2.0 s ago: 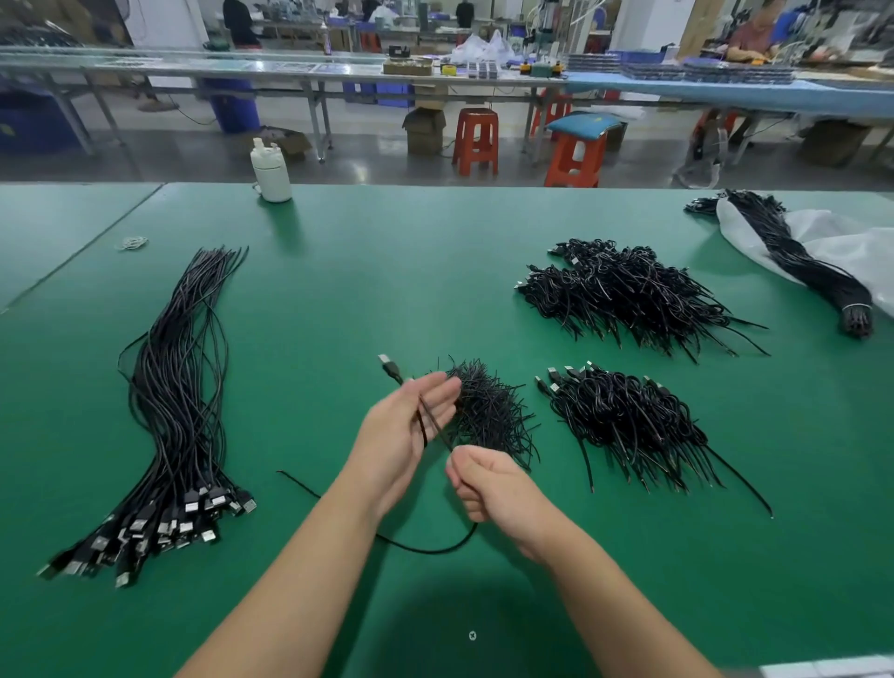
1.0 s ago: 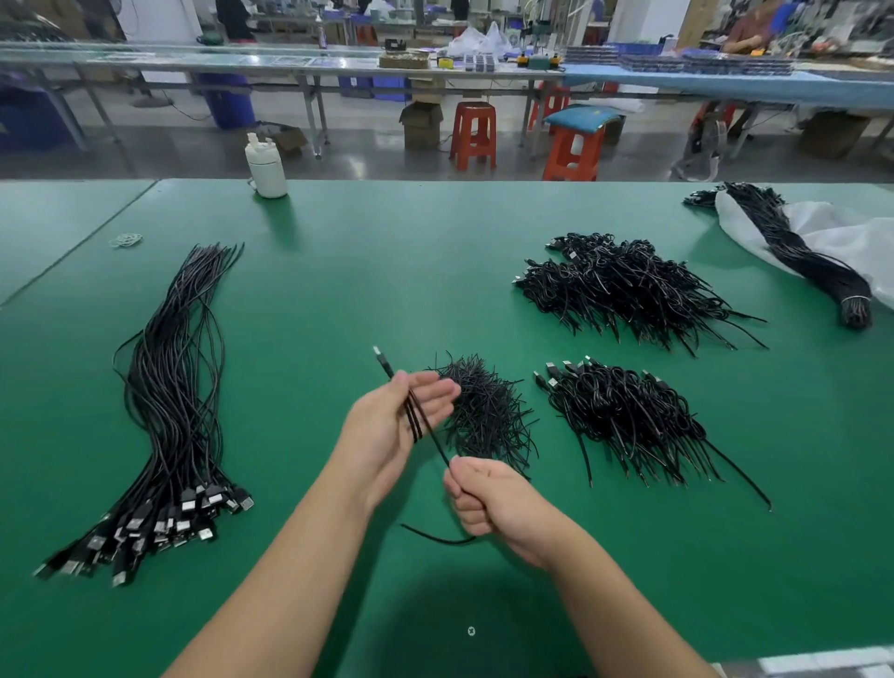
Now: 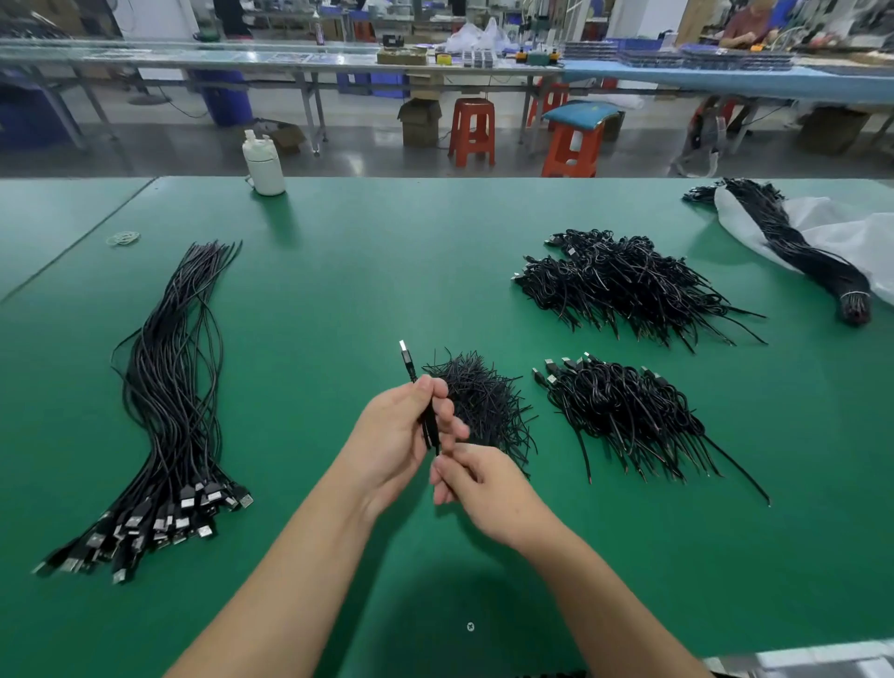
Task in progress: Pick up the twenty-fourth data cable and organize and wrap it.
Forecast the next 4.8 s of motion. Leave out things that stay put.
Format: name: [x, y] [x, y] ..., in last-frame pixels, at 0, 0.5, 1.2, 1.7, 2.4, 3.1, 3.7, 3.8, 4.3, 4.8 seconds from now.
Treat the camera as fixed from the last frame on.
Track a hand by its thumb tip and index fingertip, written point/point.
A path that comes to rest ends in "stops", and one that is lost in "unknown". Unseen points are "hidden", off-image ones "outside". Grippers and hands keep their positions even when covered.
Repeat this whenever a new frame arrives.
black USB data cable: [427, 419] [448, 438] [461, 442] [517, 434] [558, 443] [496, 433] [498, 427] [500, 455] [480, 446] [474, 454]
black twist tie: hidden hidden hidden hidden hidden [474, 447] [498, 437] [495, 437] [483, 436] [478, 448]
left hand: [430, 379]/[450, 395] [463, 408]/[484, 426] [486, 449]/[474, 457] [517, 444]/[511, 439] [510, 460]/[500, 464] [470, 435]/[475, 442] [482, 432]/[485, 444] [480, 432]/[496, 446] [481, 423]/[491, 433] [474, 441]/[476, 447]
right hand: [439, 461]/[433, 487] [432, 466]/[433, 444] [475, 472]/[472, 470] [519, 456]/[512, 475] [557, 462]/[560, 488] [496, 445]/[494, 469] [495, 443]/[498, 462] [489, 448]/[493, 466] [479, 447]/[483, 467] [476, 463]/[490, 480]

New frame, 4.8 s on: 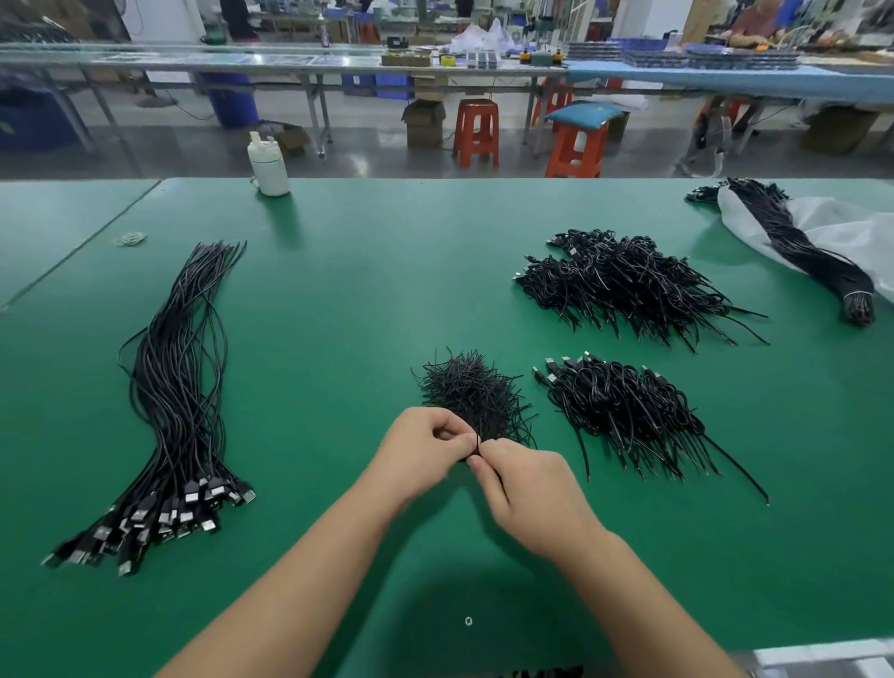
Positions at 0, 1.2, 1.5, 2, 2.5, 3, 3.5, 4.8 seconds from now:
black USB data cable: [472, 450] [467, 458] [469, 426] [482, 431] [486, 431] [482, 421] [485, 422] [500, 414]
black twist tie: [476, 445] [463, 443] [465, 429] [474, 421] [474, 426] [478, 420] [478, 419] [488, 413]
left hand: [473, 438]/[474, 444] [460, 444]/[461, 447] [463, 431]/[463, 439] [465, 417]/[466, 420] [466, 426]/[469, 430] [469, 418]/[468, 423] [468, 414]/[472, 421] [466, 410]/[470, 404]
right hand: [475, 459]/[488, 476] [484, 451]/[466, 428] [484, 434]/[479, 419] [484, 413]/[479, 416] [494, 417]/[478, 413] [486, 420]/[484, 415] [490, 410]/[495, 387] [500, 403]/[499, 435]

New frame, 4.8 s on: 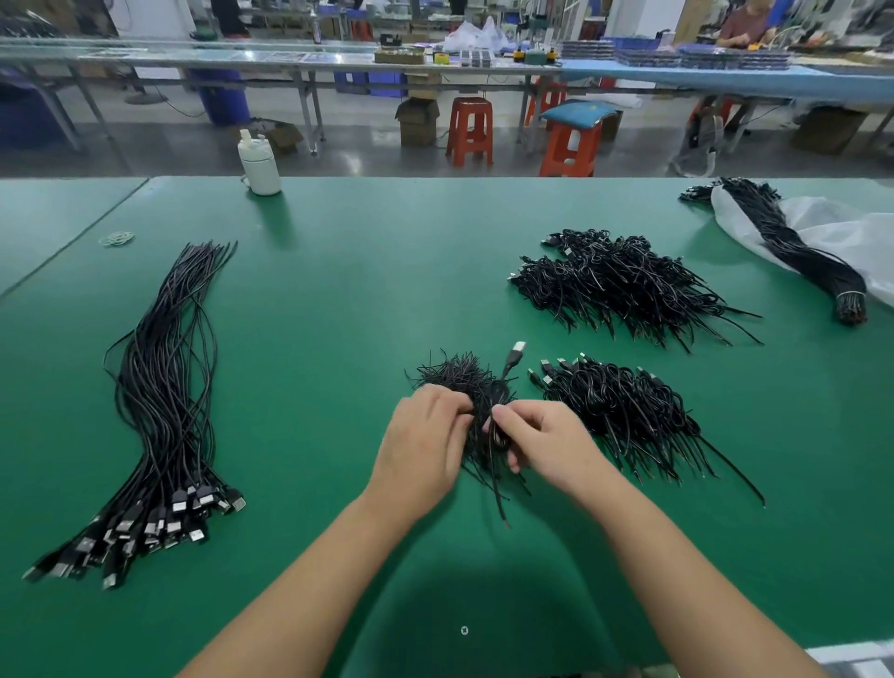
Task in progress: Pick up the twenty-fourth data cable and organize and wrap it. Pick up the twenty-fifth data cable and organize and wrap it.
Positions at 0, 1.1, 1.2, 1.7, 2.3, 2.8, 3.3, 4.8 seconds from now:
black USB data cable: [496, 419] [579, 388] hidden hidden hidden hidden hidden hidden
black USB data cable: hidden hidden hidden hidden [217, 369] [268, 375] [297, 402] [431, 418]
left hand: [461, 415]/[466, 409] [358, 456]/[361, 446] [356, 462]/[361, 448] [262, 460]/[245, 422] [210, 422]/[233, 415] [328, 426]/[330, 422] [403, 440]/[401, 439] [404, 307]/[450, 316]
right hand: [495, 408]/[494, 440] [547, 390]/[555, 421] [547, 423]/[548, 452] [528, 450]/[531, 472] [528, 453]/[531, 473] [528, 450]/[532, 472] [527, 450]/[531, 472] [443, 420]/[443, 454]

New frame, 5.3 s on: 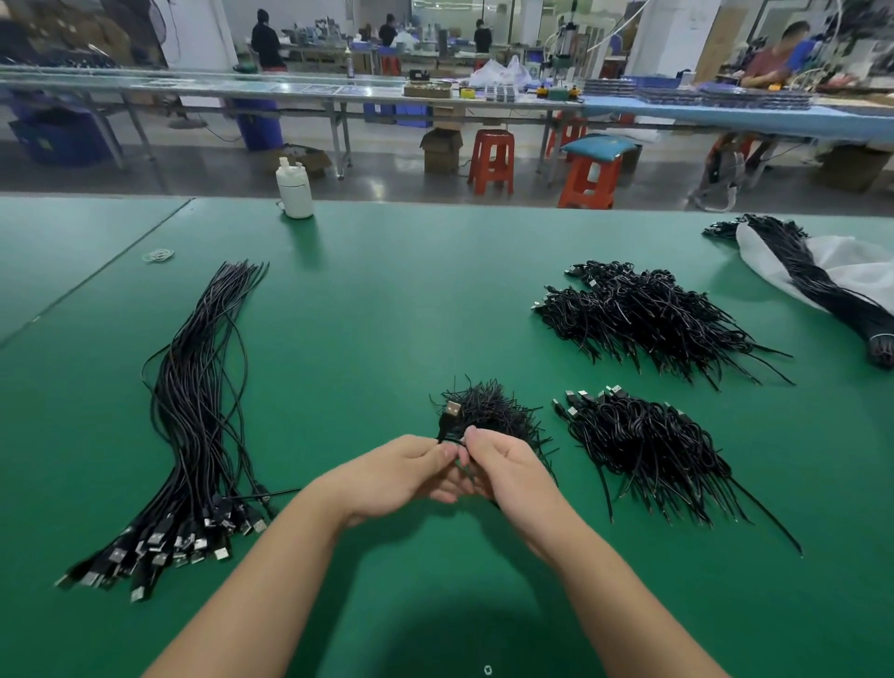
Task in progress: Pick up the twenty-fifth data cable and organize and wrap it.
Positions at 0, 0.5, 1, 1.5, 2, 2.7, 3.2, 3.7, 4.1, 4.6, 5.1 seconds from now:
black USB data cable: [455, 445] [439, 470] [439, 438] [476, 451] [465, 444] [495, 475] [508, 467] [493, 469] [479, 468] [572, 469] [558, 477]
left hand: [453, 446]/[477, 477] [438, 401]/[460, 429] [429, 391]/[467, 400] [471, 463]/[464, 493] [466, 404]/[483, 423] [517, 462]/[535, 496] [516, 475]/[532, 505] [517, 472]/[509, 476] [493, 464]/[478, 475] [499, 444]/[484, 454] [474, 447]/[477, 450]
right hand: [466, 428]/[468, 468] [459, 450]/[464, 478] [455, 458]/[469, 492] [500, 433]/[504, 460] [471, 476]/[466, 497] [476, 500]/[506, 500] [491, 497]/[505, 478] [502, 487]/[491, 488] [483, 499]/[461, 495] [569, 486]/[558, 510] [559, 495]/[560, 523]

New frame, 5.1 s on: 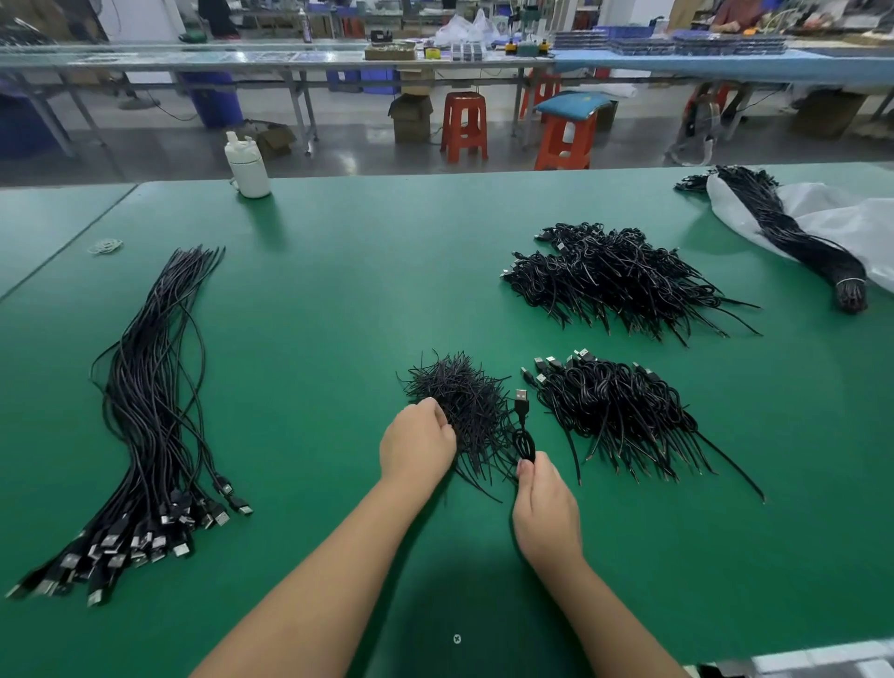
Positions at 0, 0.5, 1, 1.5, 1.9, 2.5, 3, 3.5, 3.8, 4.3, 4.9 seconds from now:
black USB data cable: [524, 445] [485, 430] [481, 418] [475, 415] [473, 423] [456, 451] [451, 464] [438, 470] [441, 467] [434, 485] [440, 470]
black twist tie: hidden [459, 445] [482, 429] [473, 429] [473, 435] [462, 441] [458, 454] [456, 458] [455, 456] [446, 477] [442, 453]
left hand: [439, 422]/[442, 424] [456, 422]/[459, 423] [474, 449]/[489, 442] [465, 436]/[467, 438] [450, 436]/[460, 443] [449, 431]/[452, 441] [450, 452]/[454, 461] [457, 450]/[461, 465] [458, 445]/[460, 461] [449, 465]/[434, 481] [436, 448]/[437, 457]
right hand: [525, 463]/[527, 490] [491, 443]/[488, 469] [488, 434]/[476, 451] [482, 427]/[482, 458] [478, 435]/[483, 461] [469, 437]/[463, 468] [454, 470]/[470, 475] [463, 464]/[477, 479] [464, 461]/[479, 479] [450, 485]/[473, 499] [449, 463]/[460, 456]

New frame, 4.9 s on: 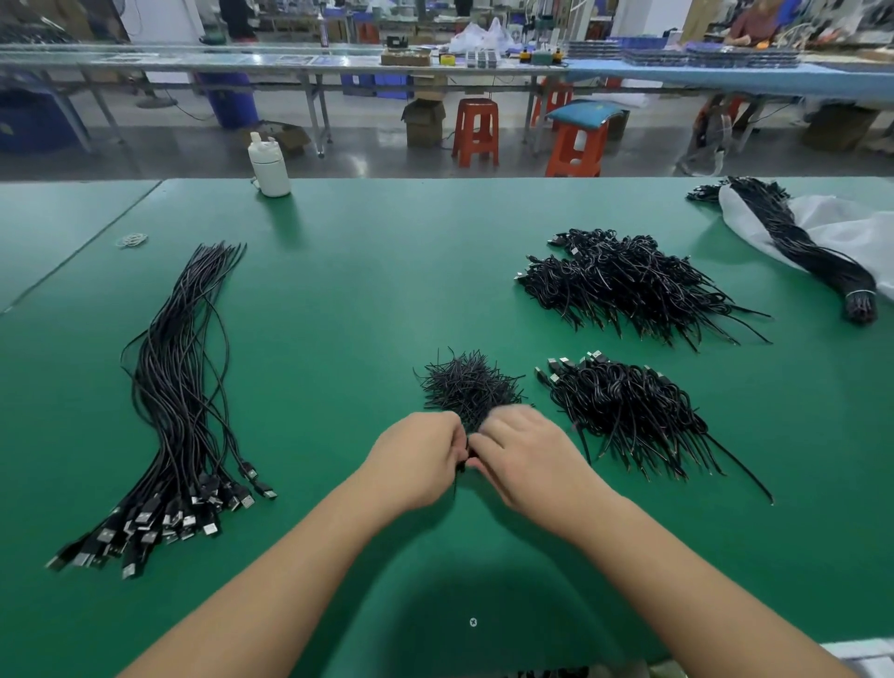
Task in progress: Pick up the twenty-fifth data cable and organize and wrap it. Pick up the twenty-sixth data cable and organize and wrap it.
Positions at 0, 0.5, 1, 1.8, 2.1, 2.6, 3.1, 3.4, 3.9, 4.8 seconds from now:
black USB data cable: [462, 459] [467, 422] [469, 425] [484, 428] [478, 421] [496, 429] [581, 370] [630, 357] [623, 363] hidden
black twist tie: [464, 444] [461, 424] [464, 403] [476, 412] [468, 407] hidden hidden hidden hidden hidden
left hand: [457, 439]/[458, 447] [457, 427]/[456, 432] [456, 405]/[453, 411] [464, 411]/[466, 418] [458, 403]/[458, 410] [459, 413]/[476, 420] [403, 424]/[401, 411] [378, 449]/[379, 437] [379, 437]/[376, 435] [228, 458]/[254, 435]
right hand: [470, 453]/[479, 447] [478, 428]/[473, 418] [481, 408]/[467, 398] [487, 406]/[488, 398] [486, 429]/[466, 401] [487, 402]/[487, 438] [570, 351]/[574, 377] [629, 351]/[656, 378] [541, 389]/[550, 381] [532, 433]/[532, 434]

